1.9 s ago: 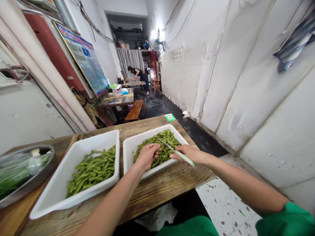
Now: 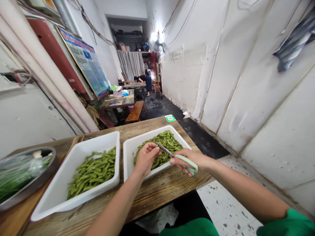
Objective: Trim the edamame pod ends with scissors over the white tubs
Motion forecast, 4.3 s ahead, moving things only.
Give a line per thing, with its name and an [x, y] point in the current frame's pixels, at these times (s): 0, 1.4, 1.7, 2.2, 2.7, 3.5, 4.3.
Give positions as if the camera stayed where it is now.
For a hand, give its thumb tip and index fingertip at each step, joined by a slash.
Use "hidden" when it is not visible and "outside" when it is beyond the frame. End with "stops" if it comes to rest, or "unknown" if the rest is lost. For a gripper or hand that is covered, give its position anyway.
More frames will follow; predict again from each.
scissors with pale green handles: [176, 158] [184, 149] [183, 148] [179, 151] [175, 153] [177, 153] [182, 152]
left hand: [159, 148]/[156, 146] [144, 147]/[145, 145] [154, 143]/[153, 145] [160, 141]/[158, 140] [163, 147]/[161, 146] [158, 144]/[156, 145] [154, 142]/[152, 143]
right hand: [171, 161]/[178, 167] [179, 152]/[181, 157] [178, 149]/[179, 155] [174, 157]/[180, 157] [169, 160]/[177, 160] [171, 159]/[180, 160] [176, 159]/[185, 159]

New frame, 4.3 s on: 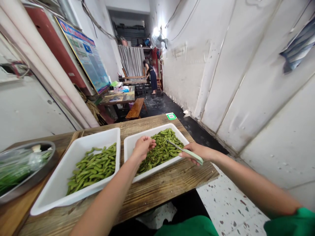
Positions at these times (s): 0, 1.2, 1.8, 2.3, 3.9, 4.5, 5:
scissors with pale green handles: [184, 151] [187, 152] [183, 158] [180, 163] [174, 145] [175, 146] [190, 141]
left hand: [155, 140]/[154, 140] [165, 139]/[165, 141] [167, 146]/[166, 148] [169, 146]/[166, 149] unknown
right hand: [178, 158]/[186, 158] [182, 157]/[186, 158] [177, 164]/[182, 167] [173, 162]/[174, 170] [170, 153]/[176, 149] [171, 154]/[180, 155] [182, 144]/[189, 147]

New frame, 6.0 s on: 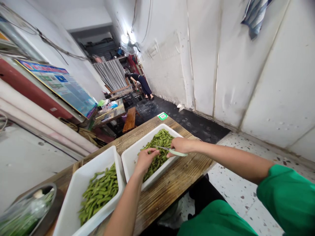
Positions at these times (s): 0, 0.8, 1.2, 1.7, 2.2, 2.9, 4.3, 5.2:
scissors with pale green handles: [170, 151] [170, 148] [179, 140] [182, 138] [172, 143] [170, 146] [173, 144] [175, 145]
left hand: [160, 150]/[158, 152] [155, 144]/[155, 145] [155, 144]/[153, 144] [165, 139]/[165, 138] [153, 140]/[153, 142] [158, 144]/[160, 148] [156, 146]/[154, 144] [160, 142]/[160, 142]
right hand: [166, 158]/[176, 155] [165, 156]/[175, 155] [171, 146]/[182, 146] [175, 144]/[182, 145] [168, 151]/[174, 147] [167, 154]/[174, 151] [168, 152]/[179, 150] [172, 153]/[176, 148]

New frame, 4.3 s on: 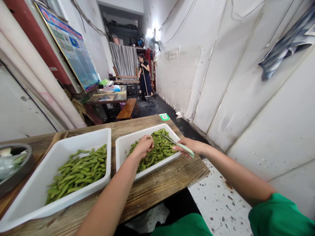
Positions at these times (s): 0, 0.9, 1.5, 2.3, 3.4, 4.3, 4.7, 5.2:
scissors with pale green handles: [178, 144] [176, 146] [175, 149] [174, 145] [171, 133] [159, 143] stops
left hand: [156, 142]/[155, 139] [163, 139]/[162, 139] [162, 140]/[159, 141] [160, 137]/[158, 139] [158, 149]/[159, 150] [148, 139]/[148, 138] [149, 140]/[148, 140] [150, 141]/[148, 142]
right hand: [172, 150]/[180, 152] [173, 153]/[176, 150] [170, 155]/[178, 155] [166, 148]/[176, 152] [167, 137]/[168, 138] [156, 149]/[158, 142] [156, 150]/[157, 141] [157, 150]/[159, 146]

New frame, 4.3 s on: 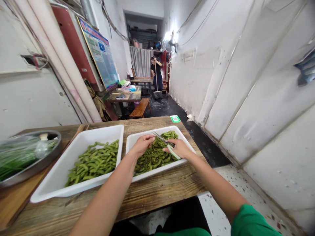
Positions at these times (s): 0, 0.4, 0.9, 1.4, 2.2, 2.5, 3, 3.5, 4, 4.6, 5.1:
scissors with pale green handles: [167, 144] [167, 144] [167, 146] [166, 144] [173, 150] [179, 143] [179, 145] [177, 147] [176, 149] [176, 154] [177, 146]
green edamame pod: hidden hidden hidden hidden hidden hidden hidden [159, 140] [158, 140] [161, 150] [159, 137]
left hand: [157, 139]/[157, 138] [158, 140]/[157, 140] [158, 141]/[156, 142] [156, 140]/[154, 141] [163, 149]/[162, 150] [161, 146]/[160, 145] [165, 144]/[164, 145] [160, 139]/[160, 140] [161, 142]/[161, 141] [162, 150]/[162, 150] [157, 139]/[155, 138]
right hand: [164, 150]/[166, 143] [163, 151]/[166, 143] [164, 151]/[167, 148] [165, 151]/[167, 143] [171, 156]/[175, 155] [174, 148]/[178, 150] [175, 150]/[178, 148] [174, 153]/[177, 150] [173, 155]/[176, 153] [172, 161]/[180, 160] [172, 153]/[179, 155]

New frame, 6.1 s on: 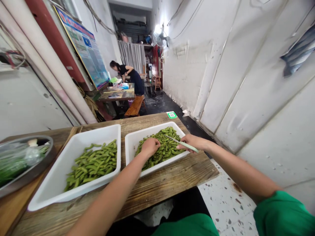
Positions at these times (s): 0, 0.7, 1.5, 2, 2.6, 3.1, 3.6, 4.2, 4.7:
left hand: [161, 146]/[161, 146] [163, 144]/[163, 145] [167, 139]/[166, 141] [168, 142]/[168, 143] [161, 136]/[160, 137] [166, 140]/[166, 140] [167, 155]/[169, 154] [169, 140]/[169, 142] [168, 139]/[168, 143]
right hand: [176, 150]/[184, 150] [176, 151]/[183, 150] [176, 151]/[183, 151] [175, 152]/[184, 153] [173, 144]/[178, 150] [170, 148]/[178, 151] [181, 150]/[190, 152] [180, 151]/[189, 153] [177, 150]/[186, 151]

